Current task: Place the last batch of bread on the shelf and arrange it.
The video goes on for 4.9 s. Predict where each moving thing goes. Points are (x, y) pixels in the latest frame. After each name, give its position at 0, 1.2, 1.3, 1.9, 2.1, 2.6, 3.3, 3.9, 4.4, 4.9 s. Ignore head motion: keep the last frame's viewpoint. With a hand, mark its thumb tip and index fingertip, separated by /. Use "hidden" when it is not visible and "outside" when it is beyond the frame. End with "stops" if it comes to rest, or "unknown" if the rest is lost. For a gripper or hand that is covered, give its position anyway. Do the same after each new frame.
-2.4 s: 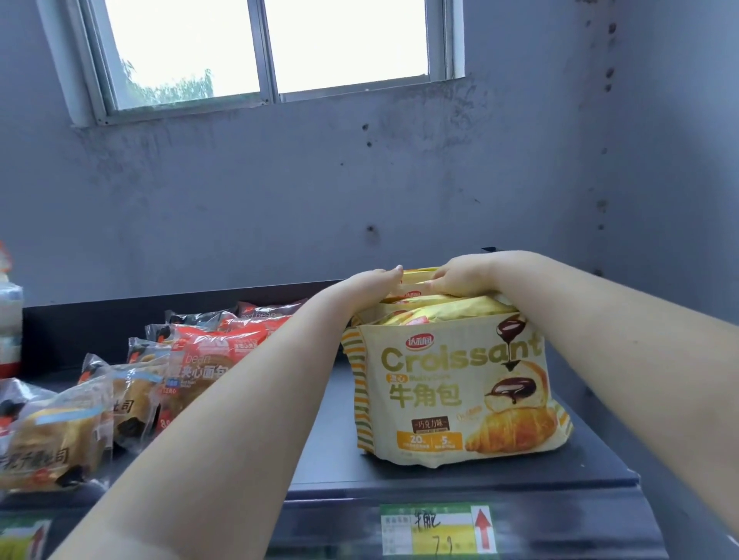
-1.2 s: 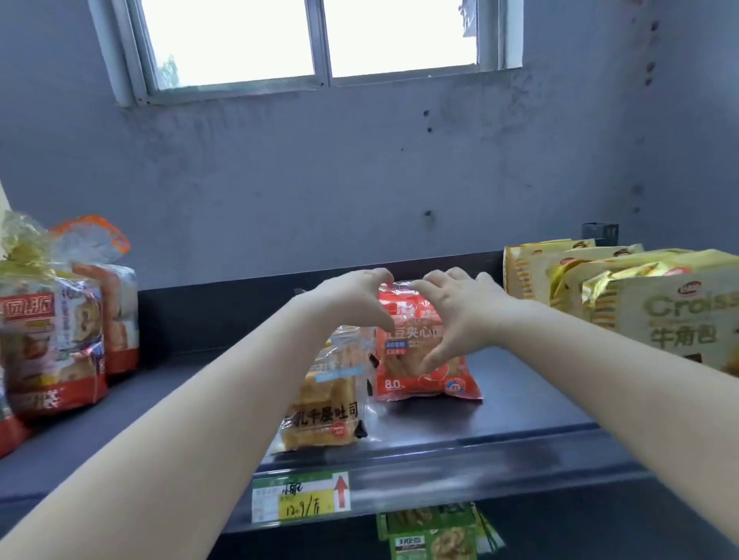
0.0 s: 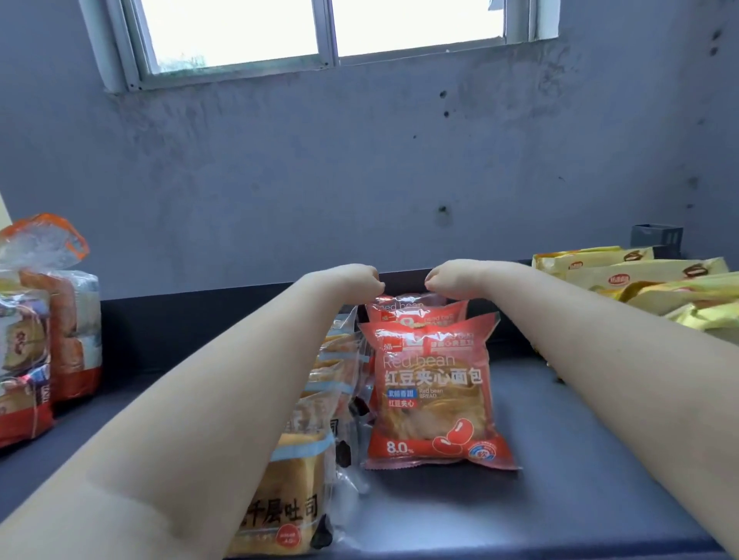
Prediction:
left hand: (379, 285)/(373, 283) (395, 283)/(388, 290) (384, 270)/(380, 275) (241, 286)/(251, 286) (237, 321)/(252, 315) (268, 335)/(289, 335) (261, 341)/(270, 344) (230, 350)/(259, 367) (245, 352)/(264, 369) (143, 414)/(139, 365)
right hand: (430, 287)/(430, 289) (413, 283)/(434, 295) (411, 270)/(429, 281) (283, 282)/(297, 280) (298, 308)/(306, 301) (336, 328)/(314, 337) (283, 354)/(302, 347) (264, 350)/(289, 349) (231, 463)/(279, 366) (172, 428)/(209, 366)

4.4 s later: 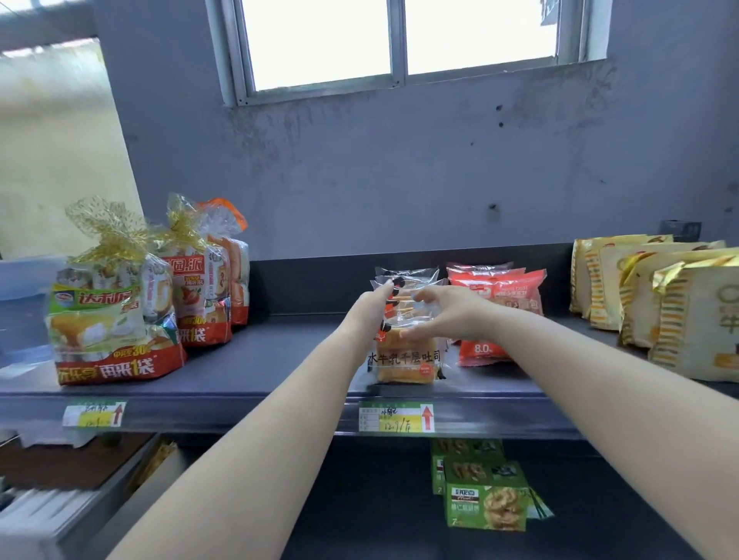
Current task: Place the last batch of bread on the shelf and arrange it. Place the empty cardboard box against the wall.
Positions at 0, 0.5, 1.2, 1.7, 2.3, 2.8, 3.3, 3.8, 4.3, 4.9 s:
left hand: (396, 277)/(392, 297) (351, 302)/(335, 282) (52, 336)/(39, 307) (80, 335)/(57, 304) (96, 341)/(105, 303) (50, 321)/(51, 293) outside outside outside outside
right hand: (396, 332)/(407, 292) (372, 306)/(378, 282) (92, 342)/(132, 302) (79, 346)/(160, 283) (108, 344)/(182, 287) (90, 323)/(116, 293) outside outside outside outside

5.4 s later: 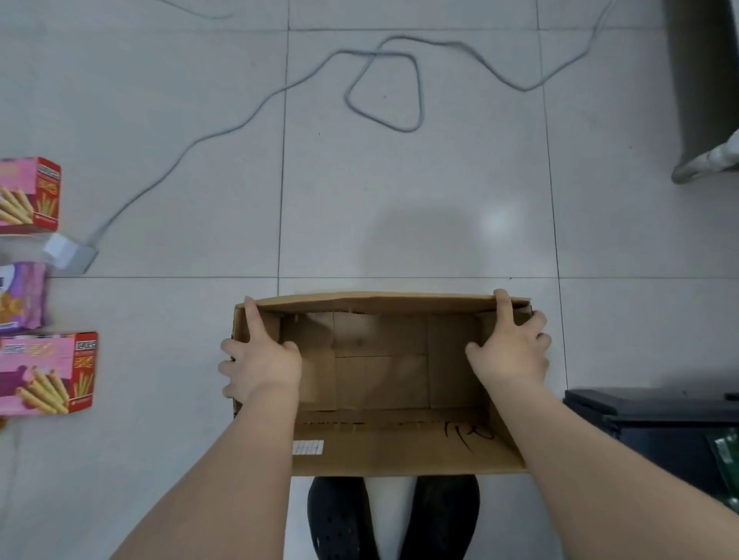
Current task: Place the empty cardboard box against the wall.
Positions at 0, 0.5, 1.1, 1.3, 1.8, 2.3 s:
right hand: (478, 342)/(504, 289) outside unknown

